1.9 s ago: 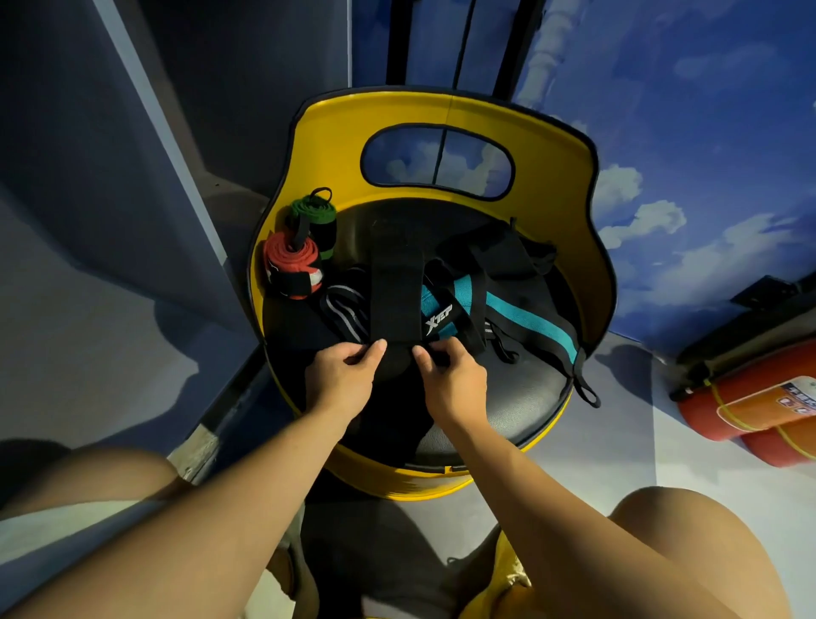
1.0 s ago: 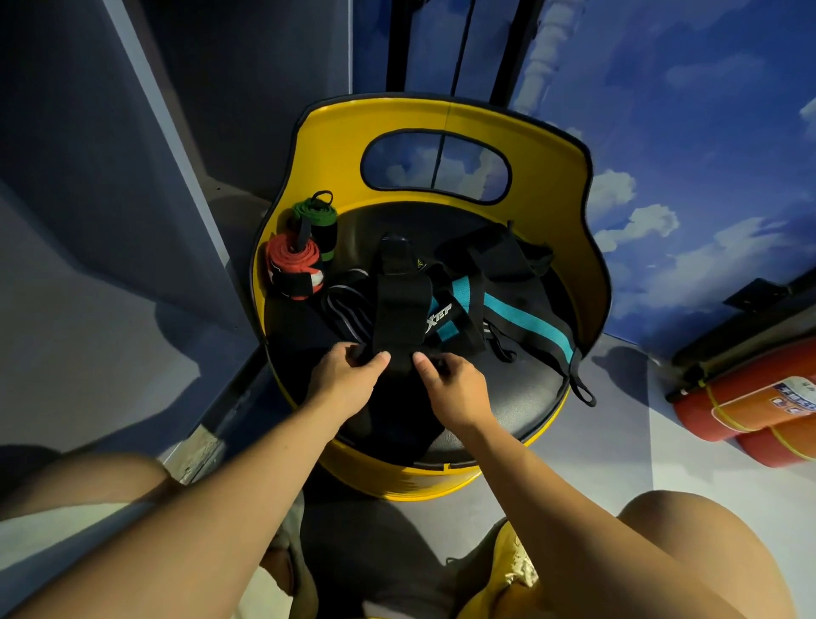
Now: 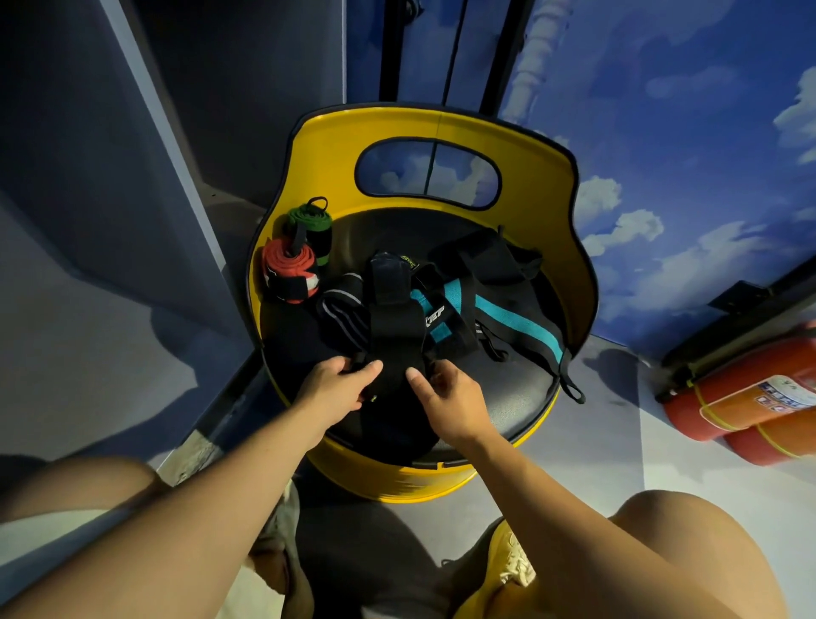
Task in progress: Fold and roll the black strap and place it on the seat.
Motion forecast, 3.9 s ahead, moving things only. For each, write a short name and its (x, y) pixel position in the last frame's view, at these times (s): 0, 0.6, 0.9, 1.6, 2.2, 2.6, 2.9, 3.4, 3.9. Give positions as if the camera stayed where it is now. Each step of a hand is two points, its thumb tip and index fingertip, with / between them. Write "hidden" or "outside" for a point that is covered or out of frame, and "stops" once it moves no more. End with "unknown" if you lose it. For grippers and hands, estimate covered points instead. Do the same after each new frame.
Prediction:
black strap with yellow lettering: (394, 347) (397, 346) (399, 362) (393, 340) (393, 354) (396, 344) (397, 343) (411, 309) (424, 254)
left hand: (380, 362)/(369, 367) (379, 362)/(371, 363) (379, 380)/(366, 385) (390, 372)/(372, 360) (384, 355)/(354, 360) (389, 314)/(367, 336) (393, 332)/(384, 335) (398, 302)/(396, 287) (409, 275)/(399, 238)
right hand: (409, 369)/(422, 380) (411, 358)/(414, 360) (412, 392)/(414, 399) (413, 341)/(414, 372) (410, 367)/(412, 388) (420, 323)/(429, 350) (412, 324)/(408, 355) (435, 296)/(428, 307) (442, 236)/(444, 231)

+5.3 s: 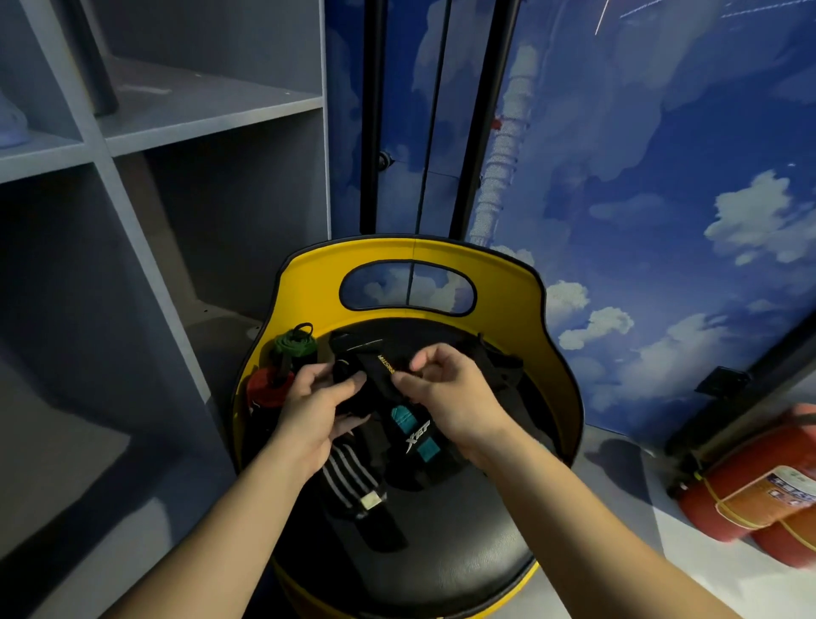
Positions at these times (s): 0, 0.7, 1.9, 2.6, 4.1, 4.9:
black strap with yellow lettering: (366, 383) (408, 393) (420, 412) (411, 412) (411, 383) (437, 405)
left hand: (360, 379)/(347, 367) (387, 387)/(393, 383) (429, 447)/(408, 368) (405, 410)/(408, 393) (406, 382)/(390, 363) (432, 416)/(404, 388)
right hand: (390, 377)/(408, 371) (416, 411)/(429, 384) (432, 389)/(417, 389) (421, 391)/(426, 375) (422, 390)/(421, 384) (451, 433)/(443, 421)

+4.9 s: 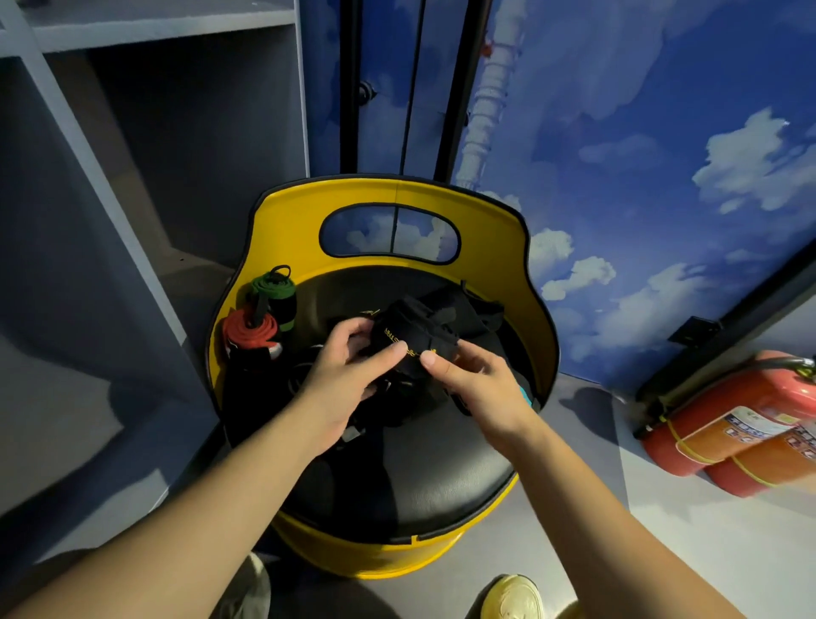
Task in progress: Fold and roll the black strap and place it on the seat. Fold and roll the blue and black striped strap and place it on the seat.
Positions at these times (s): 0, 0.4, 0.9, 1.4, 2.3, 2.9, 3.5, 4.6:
black strap with yellow lettering: (413, 338) (429, 413) (417, 430) (417, 429) (356, 289) (324, 271) (321, 281) (320, 277)
left hand: (408, 348)/(381, 323) (420, 451)/(406, 403) (408, 463)/(385, 408) (410, 458)/(388, 406) (342, 308)/(319, 276) (314, 279)/(301, 251) (312, 285)/(299, 259) (335, 299)/(327, 280)
right hand: (426, 364)/(419, 354) (429, 463)/(435, 417) (421, 474)/(433, 425) (421, 471)/(437, 410) (365, 316)/(378, 276) (330, 284)/(341, 255) (327, 294)/(335, 269) (356, 294)/(368, 272)

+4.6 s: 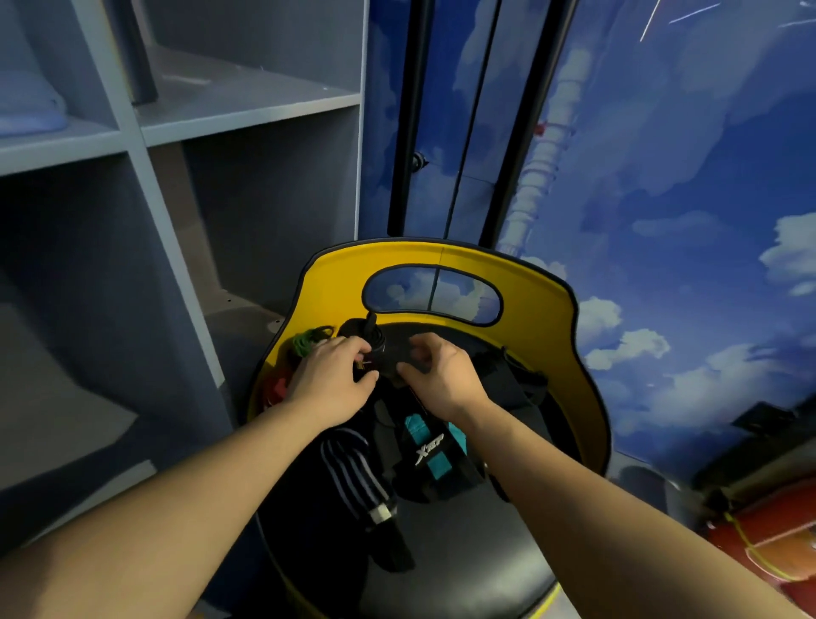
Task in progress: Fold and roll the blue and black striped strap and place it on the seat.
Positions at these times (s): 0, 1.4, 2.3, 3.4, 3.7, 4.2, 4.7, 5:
blue and black striped XTEP strap: (442, 442) (452, 432) (459, 451) (460, 473) (478, 446) (501, 435) (572, 433) (659, 456)
left hand: (377, 368)/(370, 347) (413, 450)/(399, 441) (433, 442)/(426, 421) (388, 393)/(394, 389) (408, 392)/(417, 388) (493, 354)/(483, 341) (560, 233)/(550, 219) (690, 61)/(663, 58)
right hand: (399, 364)/(412, 340) (453, 455)/(450, 438) (449, 412)/(455, 418) (452, 416)/(448, 416) (484, 376)/(475, 375) (525, 326)/(512, 326) (653, 242)/(628, 240) outside

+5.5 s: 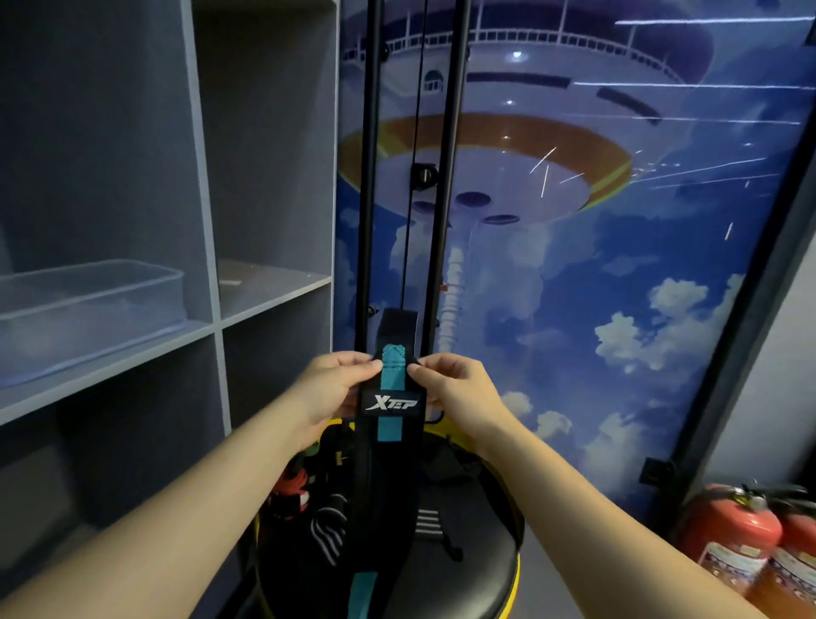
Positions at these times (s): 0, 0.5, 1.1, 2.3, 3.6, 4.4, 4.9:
blue and black striped XTEP strap: (383, 482) (365, 534) (340, 570) (319, 579) (358, 474) (372, 431) (384, 415)
black strap with grey stripes: (330, 526) (330, 526) (330, 526) (376, 514) (438, 430) (458, 408) (459, 397)
left hand: (380, 367)/(386, 366) (362, 441)/(356, 432) (337, 489)/(324, 481) (322, 516)/(312, 508) (369, 381)/(365, 371) (364, 325)/(364, 315) (369, 300)/(379, 290)
right hand: (409, 368)/(408, 375) (378, 436)/(377, 440) (389, 492)/(386, 494) (374, 539)/(377, 530) (449, 363)/(438, 365) (454, 303)/(439, 306) (454, 297)/(443, 296)

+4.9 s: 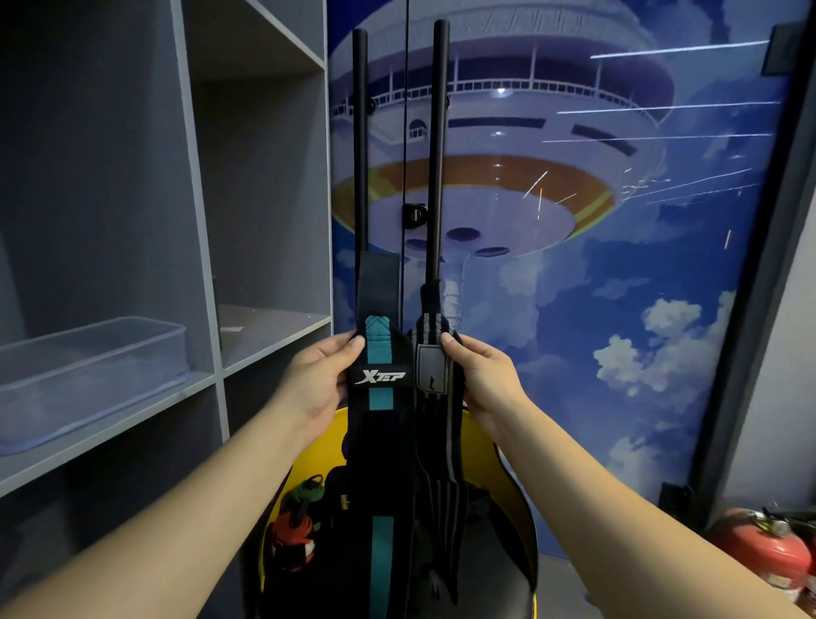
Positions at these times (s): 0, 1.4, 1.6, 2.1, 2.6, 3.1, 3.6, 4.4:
blue and black striped XTEP strap: (380, 459) (409, 456) (404, 454) (410, 428) (414, 258) (413, 249) (417, 244) (401, 393)
black strap with grey stripes: (440, 447) (437, 468) (431, 466) (391, 440) (401, 441) (405, 458) (399, 485) (394, 565)
left hand: (361, 345)/(371, 335) (391, 353)/(393, 351) (388, 348)/(388, 349) (384, 359)/(407, 330) (380, 331)/(394, 331) (383, 341)/(392, 338) (384, 328)/(389, 333) (389, 454)/(382, 453)
right hand: (442, 338)/(432, 338) (422, 349)/(411, 344) (420, 339)/(434, 340) (403, 328)/(397, 334) (423, 328)/(405, 327) (428, 329)/(408, 321) (432, 330)/(425, 333) (412, 448)/(410, 462)

